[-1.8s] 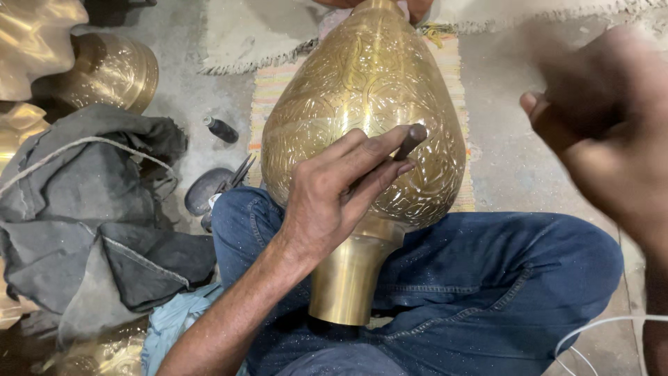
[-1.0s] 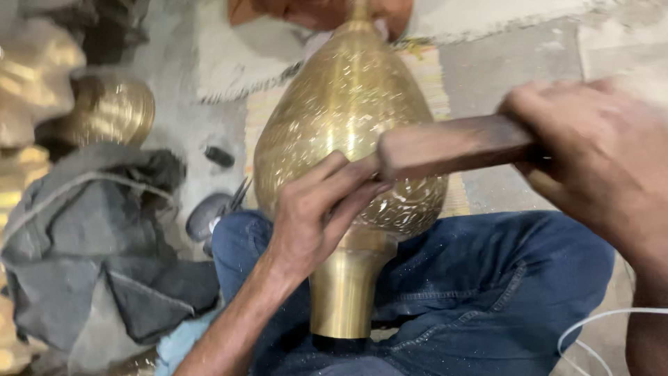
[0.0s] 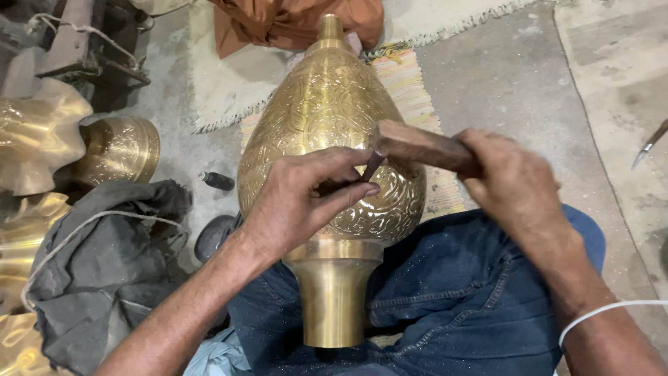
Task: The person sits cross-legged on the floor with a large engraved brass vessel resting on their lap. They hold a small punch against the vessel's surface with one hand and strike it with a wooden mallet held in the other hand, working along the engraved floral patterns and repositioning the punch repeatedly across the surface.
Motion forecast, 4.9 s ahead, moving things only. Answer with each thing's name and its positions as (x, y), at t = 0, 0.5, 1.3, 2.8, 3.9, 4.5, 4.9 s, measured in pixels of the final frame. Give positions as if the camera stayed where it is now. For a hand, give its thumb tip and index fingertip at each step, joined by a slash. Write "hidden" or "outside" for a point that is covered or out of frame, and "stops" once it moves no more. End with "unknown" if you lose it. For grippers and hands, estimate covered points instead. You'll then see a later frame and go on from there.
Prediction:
small metal punch: (372, 167) (369, 173) (378, 166) (381, 166) (389, 161) (388, 166) (394, 158)
wooden stick mallet: (444, 153) (572, 74) (467, 132) (468, 148) (506, 122) (464, 144) (519, 110)
left hand: (370, 196)/(372, 165) (368, 200)/(370, 164) (374, 195)/(377, 154) (382, 191)/(384, 158) (381, 193)/(385, 164) (384, 192)/(388, 160) (385, 191)/(387, 157)
right hand: (464, 169)/(467, 149) (483, 87)/(508, 88) (467, 137)/(478, 128) (493, 159)/(488, 141) (480, 157)/(495, 138) (470, 155)/(482, 137) (486, 144)/(496, 126)

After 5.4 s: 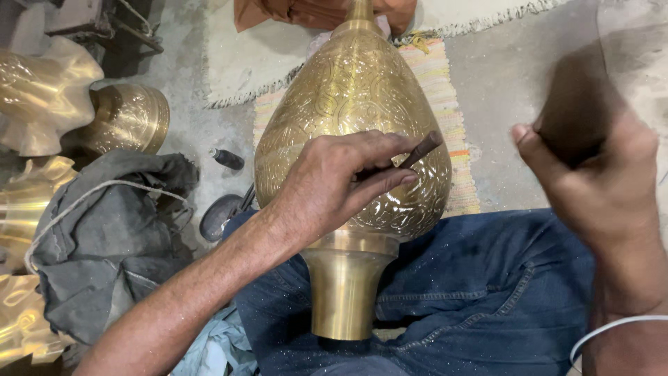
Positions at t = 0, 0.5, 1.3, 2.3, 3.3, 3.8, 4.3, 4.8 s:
small metal punch: (420, 153) (418, 157) (417, 155) (421, 163) (407, 147) (406, 149) (410, 150) (411, 157)
wooden stick mallet: (574, 113) (584, 96) (605, 121) (537, 148) (479, 138) (537, 130) (552, 124) (579, 105)
left hand: (406, 185)/(410, 148) (403, 188)/(409, 156) (405, 184)/(409, 153) (400, 192)/(410, 160) (396, 177)/(409, 144) (396, 181)/(402, 146) (400, 179)/(407, 147) (398, 185)/(406, 156)
right hand: (514, 140)/(527, 125) (512, 141)/(536, 132) (527, 117)/(540, 123) (501, 163)/(518, 149) (489, 168)/(502, 148) (512, 156)/(520, 143) (500, 154)/(516, 141) (498, 151)/(516, 142)

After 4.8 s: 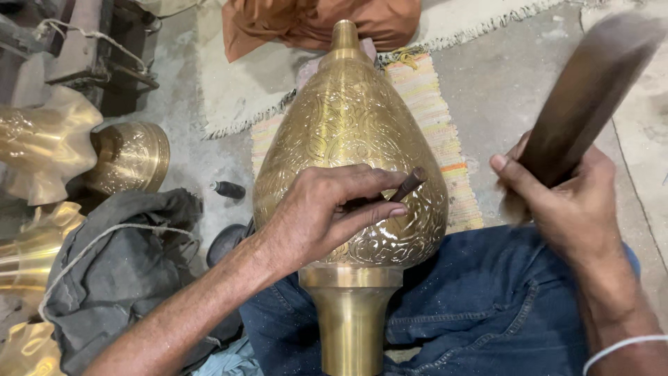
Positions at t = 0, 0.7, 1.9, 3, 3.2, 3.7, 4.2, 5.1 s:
small metal punch: (407, 186) (411, 198) (412, 196) (412, 194) (416, 188) (418, 187) (415, 186) (422, 190)
wooden stick mallet: (572, 117) (536, 163) (546, 137) (480, 179) (553, 140) (518, 168) (584, 120) (500, 166)
left hand: (396, 216)/(403, 184) (397, 225)/(404, 193) (397, 227)/(401, 195) (403, 224)/(405, 194) (404, 219)/(408, 186) (401, 219)/(407, 186) (402, 216)/(406, 182) (404, 221)/(418, 188)
right hand: (495, 167)/(512, 156) (499, 175)/(510, 172) (504, 189)/(516, 169) (513, 192)/(511, 166) (509, 181)/(518, 168) (499, 178)/(507, 170) (496, 168)/(509, 154) (496, 162)/(503, 160)

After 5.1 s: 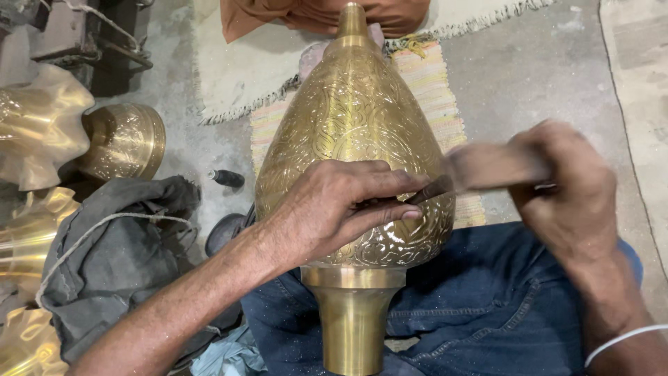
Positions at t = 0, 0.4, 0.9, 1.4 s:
small metal punch: (428, 192) (423, 199) (311, 164) (345, 191)
wooden stick mallet: (506, 167) (495, 173) (476, 148) (473, 93)
left hand: (409, 224)/(423, 189) (411, 226)/(422, 193) (333, 187)/(314, 154) (363, 205)/(345, 193)
right hand: (502, 162)/(509, 161) (501, 171)/(524, 163) (501, 169)/(509, 142) (470, 89)/(462, 64)

